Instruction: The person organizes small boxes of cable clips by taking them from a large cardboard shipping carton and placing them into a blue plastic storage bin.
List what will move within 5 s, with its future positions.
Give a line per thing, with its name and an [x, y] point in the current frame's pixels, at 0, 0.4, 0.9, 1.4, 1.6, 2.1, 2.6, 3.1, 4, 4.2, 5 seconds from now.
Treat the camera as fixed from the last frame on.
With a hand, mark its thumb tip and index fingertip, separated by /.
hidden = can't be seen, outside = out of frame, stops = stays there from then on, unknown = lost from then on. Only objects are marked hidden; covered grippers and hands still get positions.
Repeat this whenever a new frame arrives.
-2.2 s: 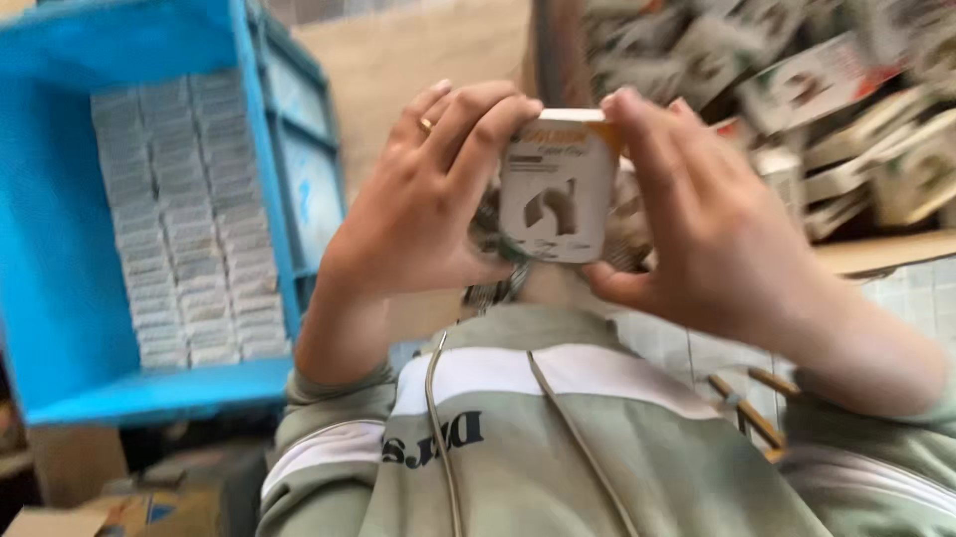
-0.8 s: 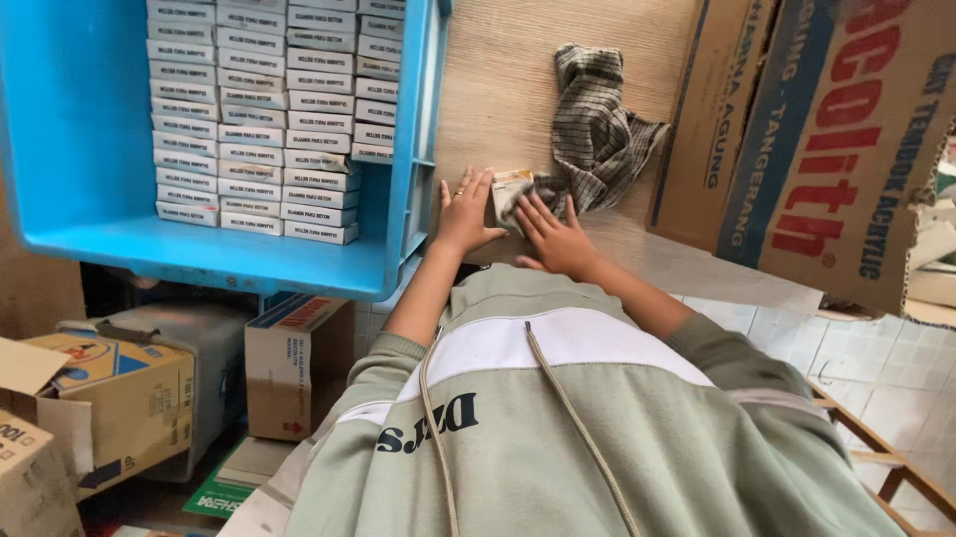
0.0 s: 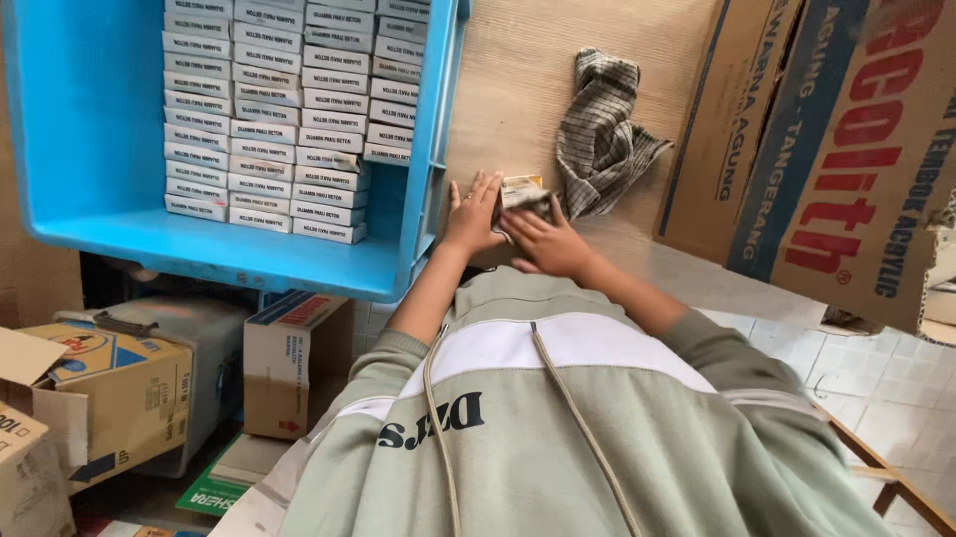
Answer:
white cable clip box with orange corner: [521, 197] [520, 194] [521, 193] [521, 202] [525, 206] [542, 196] [552, 193] [545, 195] [531, 195] stops
grey checked cloth: [600, 137] [595, 143] [597, 137] [598, 135] [601, 131] [603, 145] [609, 135] [625, 143] [632, 147] [631, 140] [616, 147]
left hand: [519, 244]/[511, 165] [515, 244]/[511, 165] [514, 243]/[510, 164] [515, 245]/[513, 168] [523, 250]/[520, 172] [551, 240]/[568, 153] [565, 238]/[584, 153] [548, 241]/[554, 161] [530, 241]/[536, 166] stops
right hand: [498, 267]/[484, 219] [491, 260]/[483, 211] [504, 270]/[491, 219] [514, 246]/[488, 204] [532, 229]/[511, 198] [533, 240]/[525, 204] [547, 210]/[542, 169] [560, 219]/[574, 172] [558, 216]/[539, 192] [567, 205]/[563, 180] [510, 241]/[506, 185]

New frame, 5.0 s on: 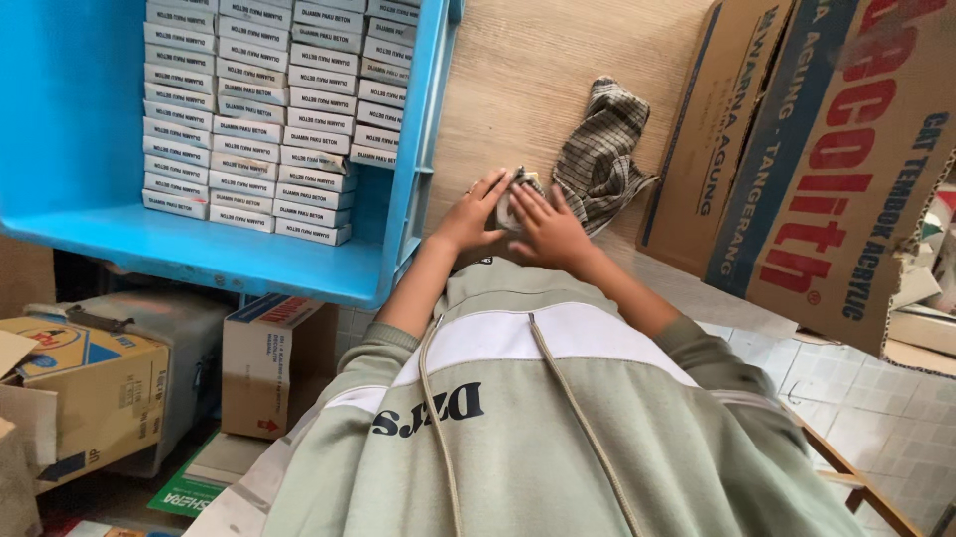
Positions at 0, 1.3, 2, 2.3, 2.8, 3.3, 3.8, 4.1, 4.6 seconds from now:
grey checked cloth: [600, 160] [591, 157] [604, 166] [597, 155] [598, 151] [594, 155] [632, 151] [621, 160] [623, 158]
left hand: [513, 243]/[524, 170] [513, 251]/[511, 159] [529, 245]/[535, 156] [533, 245]/[548, 159] [538, 242]/[545, 150] [535, 243]/[545, 150] [522, 250]/[527, 156] [528, 245]/[524, 165] [533, 243]/[522, 165]
right hand: [494, 249]/[492, 192] [481, 239]/[477, 192] [583, 215]/[577, 190] [506, 243]/[502, 189] [514, 226]/[507, 184] [517, 235]/[501, 210] [586, 206]/[582, 180] [511, 250]/[510, 201] [525, 222]/[531, 176]

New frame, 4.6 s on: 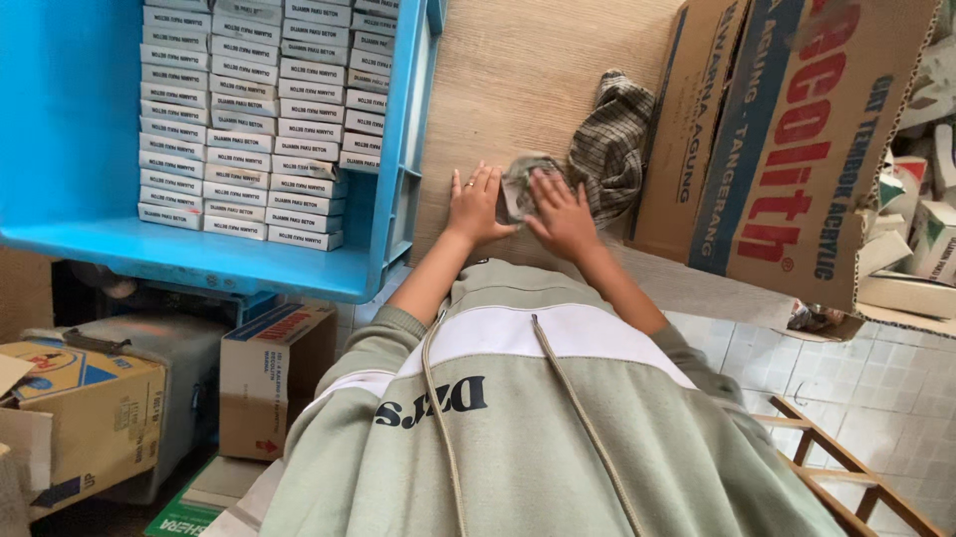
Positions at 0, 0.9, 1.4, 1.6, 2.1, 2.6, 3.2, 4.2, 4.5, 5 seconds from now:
white cable clip box with orange corner: [518, 195] [444, 197] [329, 186] [335, 181] [338, 173] [351, 176] [348, 177] hidden hidden hidden
grey checked cloth: [606, 152] [587, 172] stops
left hand: [523, 239]/[509, 162] [421, 243]/[378, 191] [322, 212]/[323, 181] [334, 203]/[339, 171] [331, 181]/[339, 161] [341, 150]/[345, 146] [346, 198]/[349, 131] outside outside outside
right hand: [514, 218]/[518, 173] [480, 226]/[470, 191] [364, 198]/[361, 194] [359, 179]/[363, 181] [371, 181]/[384, 171] [390, 154]/[400, 165] [354, 190]/[358, 169] outside outside outside

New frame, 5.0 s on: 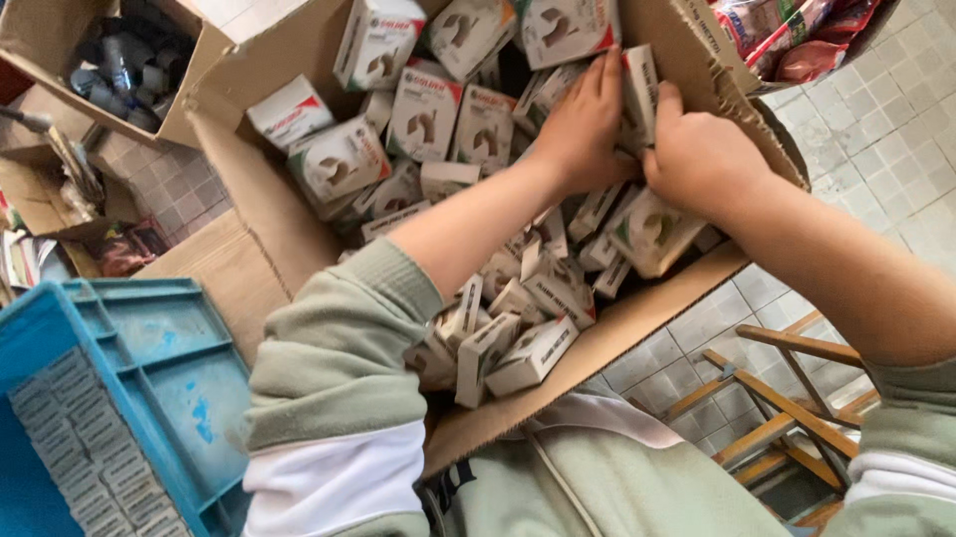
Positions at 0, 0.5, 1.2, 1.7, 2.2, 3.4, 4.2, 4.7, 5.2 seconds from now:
grey checked cloth: [381, 345] [381, 345] [381, 345] [381, 345] [373, 355] [364, 342] [364, 339] [358, 350] [358, 350]
white cable clip box with red corner: [639, 95] [611, 132] [313, 465] [335, 421] [342, 411] [336, 419] [328, 422] [331, 415] [332, 414]
left hand: [647, 168]/[623, 38] [604, 141]/[629, 56] [331, 527]/[246, 433] [361, 453]/[310, 404] [367, 439]/[318, 391] [371, 443]/[307, 394] [362, 438]/[302, 398] stops
right hand: [652, 158]/[672, 94] [610, 196]/[644, 68] [380, 487]/[324, 399] [383, 444]/[343, 415] [362, 462]/[328, 437] [342, 464]/[313, 412] [346, 452]/[312, 408] [360, 474]/[323, 444] [351, 476]/[316, 442]

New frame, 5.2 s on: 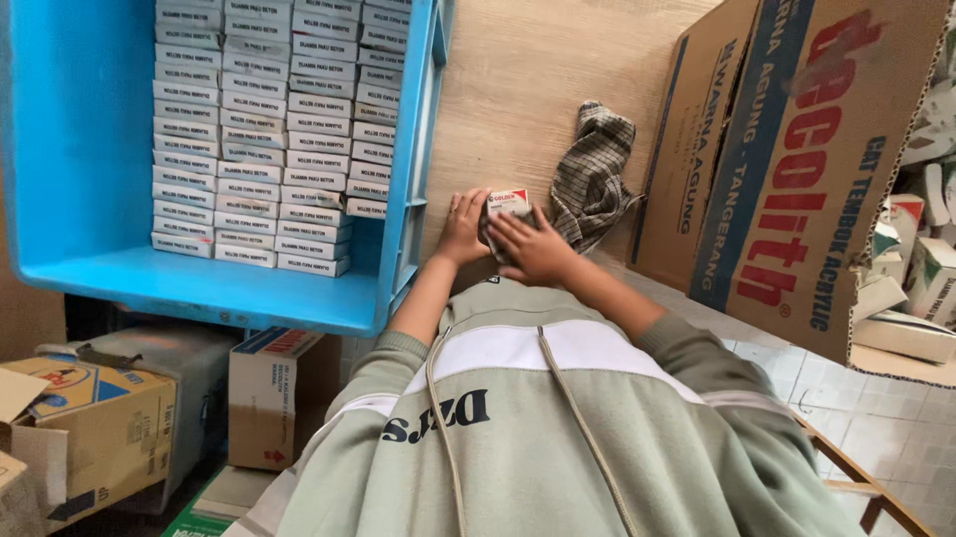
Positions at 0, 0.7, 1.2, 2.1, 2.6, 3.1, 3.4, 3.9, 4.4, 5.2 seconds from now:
white cable clip box with red corner: [508, 213] [508, 217] [529, 214] [536, 226] [526, 218] [511, 212] [508, 213] [510, 212] [511, 220] [511, 224]
left hand: [506, 253]/[503, 177] [510, 259]/[505, 179] [531, 262]/[549, 181] [543, 264]/[560, 181] [523, 260]/[535, 185] [506, 255]/[510, 180] [508, 256]/[512, 180] [510, 259]/[511, 178] stops
right hand: [484, 280]/[473, 225] [513, 245]/[500, 209] [517, 262]/[503, 239] [535, 227]/[521, 200] [573, 191]/[575, 165] [500, 272]/[489, 226] [494, 263]/[501, 210] [490, 270]/[480, 223] [496, 261]/[480, 225] [485, 258]/[479, 211]

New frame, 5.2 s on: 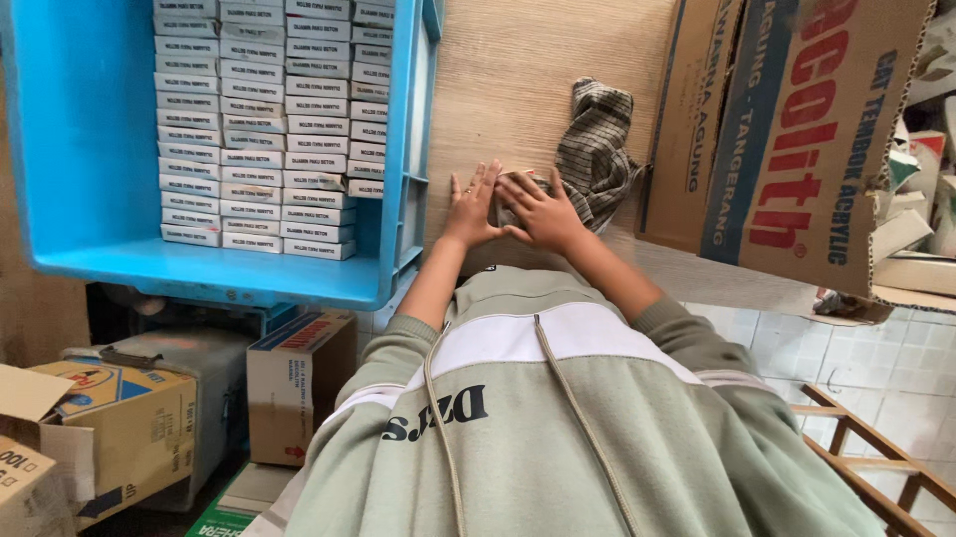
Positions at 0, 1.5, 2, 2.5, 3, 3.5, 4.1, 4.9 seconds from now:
white cable clip box with red corner: [514, 197] [511, 194] [520, 195] [538, 188] [532, 187] [538, 187] [515, 187] [511, 187]
left hand: [522, 238]/[511, 151] [521, 237]/[502, 145] [532, 240]/[536, 139] [549, 239]/[556, 138] [550, 233]/[554, 135] [546, 235]/[555, 142] [505, 233]/[511, 151] [509, 236]/[510, 155]
right hand: [489, 233]/[481, 185] [543, 190]/[541, 172] [514, 207]/[505, 184] [529, 215]/[513, 188] [526, 236]/[505, 214] [531, 206]/[522, 185] [499, 247]/[481, 212] [496, 240]/[493, 199]

